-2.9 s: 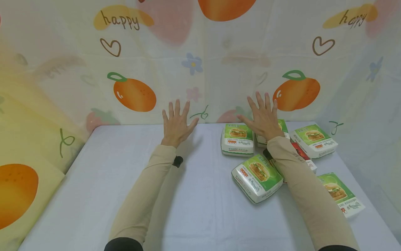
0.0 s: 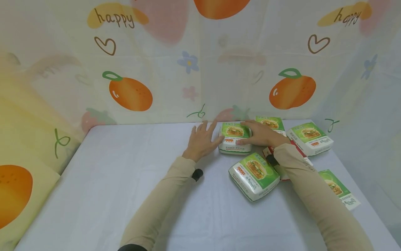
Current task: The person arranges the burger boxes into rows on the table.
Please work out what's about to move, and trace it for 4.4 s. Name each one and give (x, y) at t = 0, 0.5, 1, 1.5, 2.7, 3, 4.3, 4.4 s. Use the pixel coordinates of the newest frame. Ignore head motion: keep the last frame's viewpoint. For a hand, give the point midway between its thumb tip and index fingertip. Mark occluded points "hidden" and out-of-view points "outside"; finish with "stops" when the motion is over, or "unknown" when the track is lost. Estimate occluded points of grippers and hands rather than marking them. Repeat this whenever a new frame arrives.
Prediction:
green and white burger box: (235, 137) (234, 138) (233, 139) (228, 134) (211, 129) (206, 129) (181, 133) (179, 133)
left hand: (216, 128) (221, 135) (221, 137) (217, 133) (198, 128) (194, 129) (168, 135) (166, 135)
right hand: (235, 132) (234, 137) (232, 137) (228, 132) (212, 127) (208, 127) (185, 134) (183, 134)

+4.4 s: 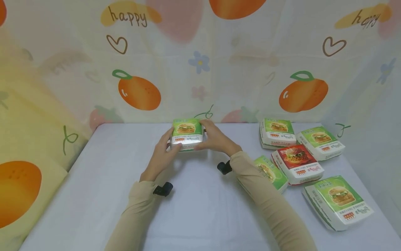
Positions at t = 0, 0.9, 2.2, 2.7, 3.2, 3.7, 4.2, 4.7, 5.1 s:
green and white burger box: (187, 134) (177, 140) (161, 138) (158, 136) stops
left hand: (174, 135) (164, 140) (146, 140) (141, 139) (139, 137) (142, 133) (155, 133) (167, 135) (175, 138)
right hand: (192, 135) (183, 140) (172, 144) (166, 142) (167, 141) (177, 139) (184, 137) (193, 140) (201, 142)

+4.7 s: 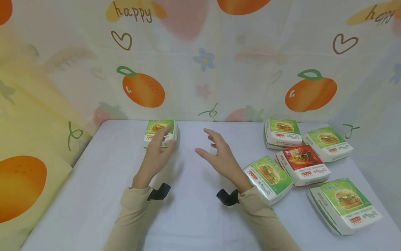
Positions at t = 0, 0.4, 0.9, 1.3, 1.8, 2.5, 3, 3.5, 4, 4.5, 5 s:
green and white burger box: (268, 179) (268, 179) (268, 179) (268, 179) (268, 179) (268, 179) (266, 179) (256, 179) (249, 173) (246, 171) (241, 169)
left hand: (171, 133) (179, 136) (189, 141) (196, 145) (211, 152) (234, 161) (240, 169) (238, 169) (232, 165) (228, 165) (224, 165)
right hand: (197, 139) (205, 141) (217, 147) (234, 150) (247, 155) (263, 160) (265, 169) (256, 169) (253, 165) stops

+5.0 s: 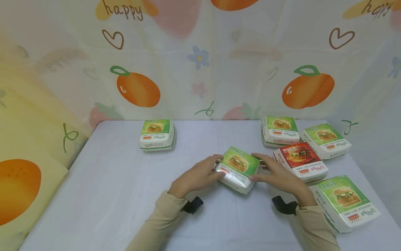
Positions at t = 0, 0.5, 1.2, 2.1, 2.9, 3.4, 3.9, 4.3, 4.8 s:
green and white burger box: (237, 169) (231, 162) (224, 157) (213, 146) (204, 137) (201, 135) (197, 133) stops
left hand: (220, 165) (213, 160) (208, 158) (197, 148) (189, 143) (185, 142) (183, 141) stops
right hand: (247, 165) (244, 158) (234, 162) (222, 150) (214, 142) (210, 143) (206, 145) stops

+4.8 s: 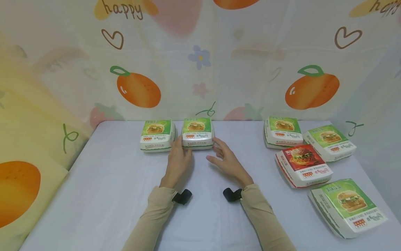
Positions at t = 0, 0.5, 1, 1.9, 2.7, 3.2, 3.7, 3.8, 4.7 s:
left hand: (183, 142) (183, 142) (180, 139) (187, 136) (215, 144) (230, 142) (245, 143) (248, 143) (264, 143)
right hand: (206, 147) (209, 145) (217, 141) (248, 134) (276, 132) (285, 131) (289, 133) (289, 133) (286, 137)

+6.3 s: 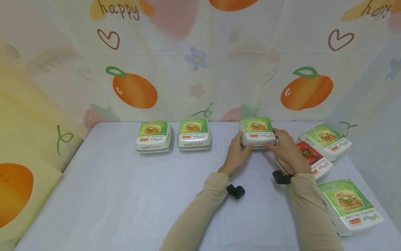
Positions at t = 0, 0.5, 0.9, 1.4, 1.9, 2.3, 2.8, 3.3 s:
green and white burger box: (258, 133) (250, 134) (245, 134) (240, 135) (237, 133) (235, 133) stops
left hand: (242, 137) (235, 138) (229, 138) (224, 140) (220, 139) stops
right hand: (264, 136) (257, 137) (251, 137) (248, 138) (243, 138) stops

